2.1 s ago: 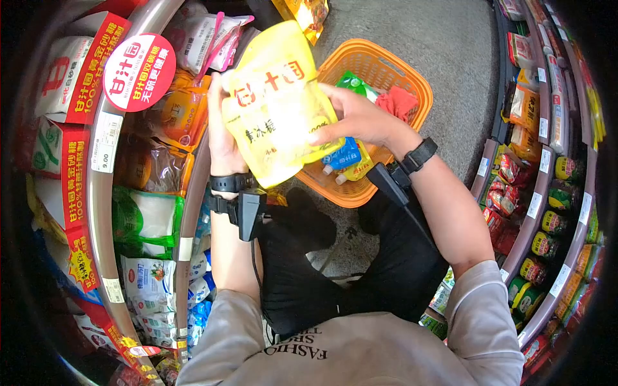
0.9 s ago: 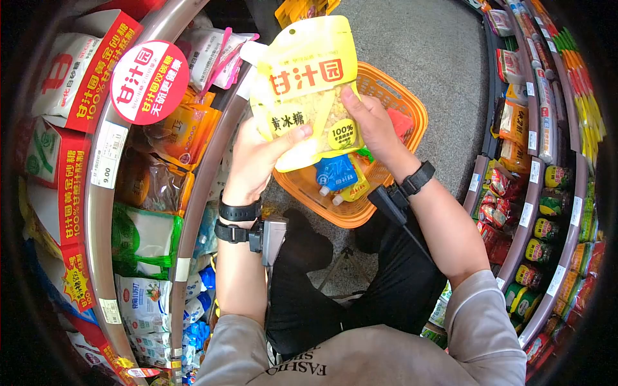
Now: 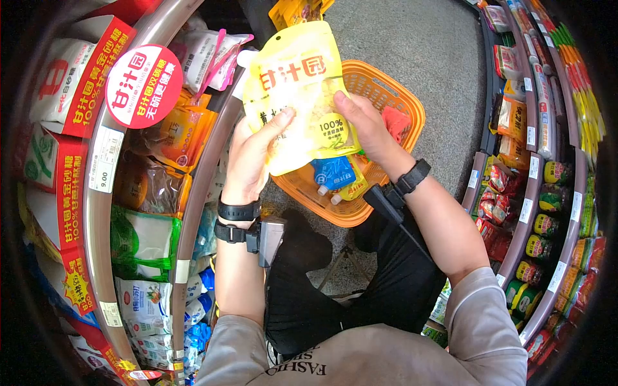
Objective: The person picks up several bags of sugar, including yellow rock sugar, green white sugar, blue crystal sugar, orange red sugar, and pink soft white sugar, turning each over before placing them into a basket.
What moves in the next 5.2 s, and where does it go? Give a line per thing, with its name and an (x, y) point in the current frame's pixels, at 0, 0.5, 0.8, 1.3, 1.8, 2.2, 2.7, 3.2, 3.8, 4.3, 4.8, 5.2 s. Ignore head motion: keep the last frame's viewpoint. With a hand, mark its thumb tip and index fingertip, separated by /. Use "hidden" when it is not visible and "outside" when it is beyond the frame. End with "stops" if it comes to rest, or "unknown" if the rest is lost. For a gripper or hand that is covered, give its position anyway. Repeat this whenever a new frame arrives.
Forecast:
yellow rock sugar pouch: (297, 96) (306, 112) (308, 111) (305, 90) (277, 112) (287, 104) (286, 103) (288, 103) (286, 105) (287, 105) (294, 107) (294, 115)
left hand: (288, 112)/(290, 96) (292, 117)/(300, 106) (298, 124)/(303, 107) (300, 125)/(267, 98) (260, 121)/(281, 93) (241, 95)/(274, 81) (238, 95)/(275, 82) (241, 98)/(275, 81) (239, 105)/(272, 87) (243, 105)/(272, 88) (257, 101)/(261, 90) (302, 122)/(315, 109)
right hand: (337, 92)/(312, 103) (325, 99)/(313, 109) (329, 95)/(315, 108) (318, 107)/(312, 108) (313, 112)/(309, 96) (320, 108)/(312, 97) (319, 107)/(311, 95) (321, 106)/(312, 94) (329, 95)/(313, 93) (339, 86)/(313, 91) (327, 96)/(313, 92) (305, 136)/(295, 116)

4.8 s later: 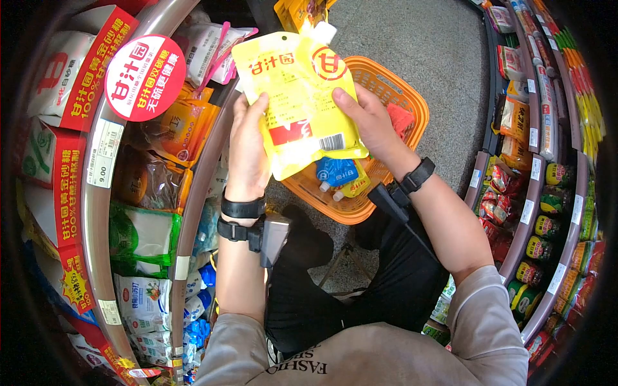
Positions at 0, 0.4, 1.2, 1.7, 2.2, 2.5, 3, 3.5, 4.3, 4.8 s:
yellow rock sugar pouch: (299, 101) (304, 108) (268, 171) hidden (39, 251) stops
green white sugar bag: (359, 145) (359, 145) (359, 145) (359, 145) (359, 145) (359, 145) (359, 145) (364, 120) (355, 110) (329, 87)
left hand: (263, 94)/(266, 83) (310, 117)/(322, 104) (237, 220)/(229, 194) unknown
right hand: (335, 91)/(320, 86) (311, 131)/(301, 110) (326, 130)/(322, 126) (326, 119)/(325, 120) (325, 121)/(324, 123) (334, 106)/(334, 109) (344, 115)/(342, 114) (365, 130)/(364, 133) (355, 111)/(357, 102) (345, 139)/(325, 120)

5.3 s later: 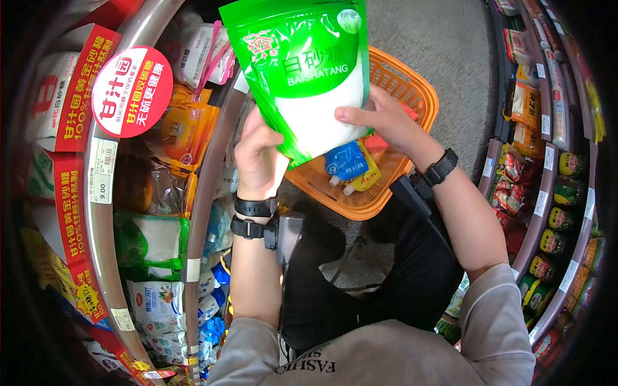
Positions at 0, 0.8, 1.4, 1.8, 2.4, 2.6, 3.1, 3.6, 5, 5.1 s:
green white sugar bag: (304, 77) (302, 73) (307, 65) (306, 66) (305, 65) (315, 64) (295, 101) (300, 99) stops
left hand: (277, 132)/(290, 85) (276, 132)/(286, 81) (313, 115)/(303, 87) (313, 114)/(305, 91) (314, 111)/(300, 87) (303, 108)/(268, 85) (318, 104)/(304, 82) (251, 83)/(283, 65) (255, 87)/(285, 68) (256, 88)/(286, 69)
right hand: (337, 111)/(328, 89) (337, 109)/(327, 76) (332, 100)/(327, 81) (334, 93)/(328, 81) (336, 89)/(327, 81) (335, 88)/(332, 76) (317, 142)/(309, 102) (332, 92)/(335, 74) (324, 129)/(314, 106) (324, 129)/(314, 107)

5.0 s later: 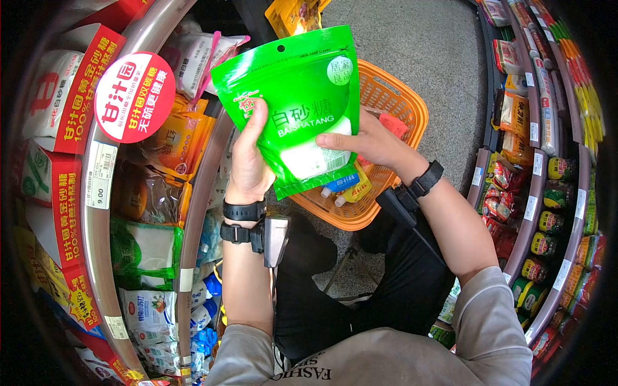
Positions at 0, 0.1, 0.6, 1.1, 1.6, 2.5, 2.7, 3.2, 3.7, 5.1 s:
green white sugar bag: (297, 109) (297, 109) (318, 84) (289, 75) (279, 88) (259, 110) (245, 154) (148, 303) (149, 292) (154, 282)
left hand: (256, 100)/(284, 82) (257, 101)/(285, 82) (319, 125)/(298, 101) (319, 129)/(276, 74) (291, 151)/(289, 110) (284, 158)/(267, 119) (262, 191)/(240, 155) (161, 313)/(145, 308) (155, 305)/(142, 303) (149, 285)/(144, 284)
right hand: (320, 142)/(310, 119) (320, 141)/(310, 120) (323, 114)/(325, 99) (317, 130)/(306, 97) (333, 116)/(325, 102) (339, 124)/(353, 119) (322, 141)/(324, 132) (321, 135)/(317, 132) (319, 137)/(317, 136) (318, 140)/(315, 140)

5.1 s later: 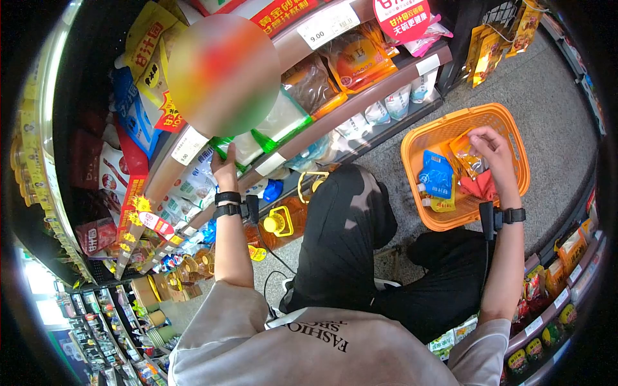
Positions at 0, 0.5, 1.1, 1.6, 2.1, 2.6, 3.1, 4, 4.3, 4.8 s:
green white sugar bag: (237, 148) (242, 143) (230, 135) (245, 135) stops
blue crystal sugar pouch: (436, 175) (436, 175) (436, 175) (436, 175) (436, 175) (435, 166) (432, 153) (471, 110) (464, 122) (467, 108)
left hand: (233, 145)/(225, 143) (255, 159)/(243, 142) (252, 131)/(230, 118) (423, 145)/(425, 137) (445, 188)/(445, 180) (451, 182)/(450, 174) (465, 124)/(468, 133) (477, 115)/(475, 106) (475, 115)/(474, 112) (479, 128)/(478, 113)
right hand: (474, 138)/(470, 137) (472, 140)/(469, 139) (475, 141)/(471, 138) (499, 125)/(498, 120) (495, 134)/(502, 122) (493, 134)/(502, 124) (484, 168)/(473, 142) (485, 135)/(481, 119) (483, 128)/(472, 124) (485, 132)/(477, 120)

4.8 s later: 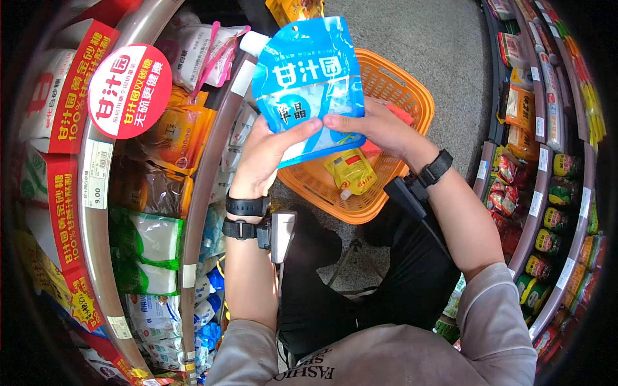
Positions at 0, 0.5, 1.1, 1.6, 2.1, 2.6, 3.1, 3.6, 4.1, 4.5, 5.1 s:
blue crystal sugar pouch: (309, 90) (311, 86) (311, 87) (306, 87) (301, 93) (284, 100) (293, 96) (302, 90) (318, 81) (329, 88) (226, 204)
left hand: (316, 123)/(310, 98) (260, 86)/(293, 75) (295, 102)/(302, 89) (285, 95)/(292, 82) (260, 85)/(282, 75) (309, 105)/(289, 85) (243, 85)/(282, 73) (269, 92)/(262, 83) (306, 107)/(306, 85) (300, 137)/(305, 107) (231, 294)/(194, 256)
right hand: (327, 120)/(316, 105) (326, 128)/(315, 99) (325, 124)/(318, 98) (321, 123)/(314, 106) (320, 126)/(312, 110) (308, 144)/(301, 105) (328, 91)/(316, 84) (331, 85)/(324, 77) (324, 121)/(318, 106) (340, 116)/(334, 99) (342, 118)/(333, 124)

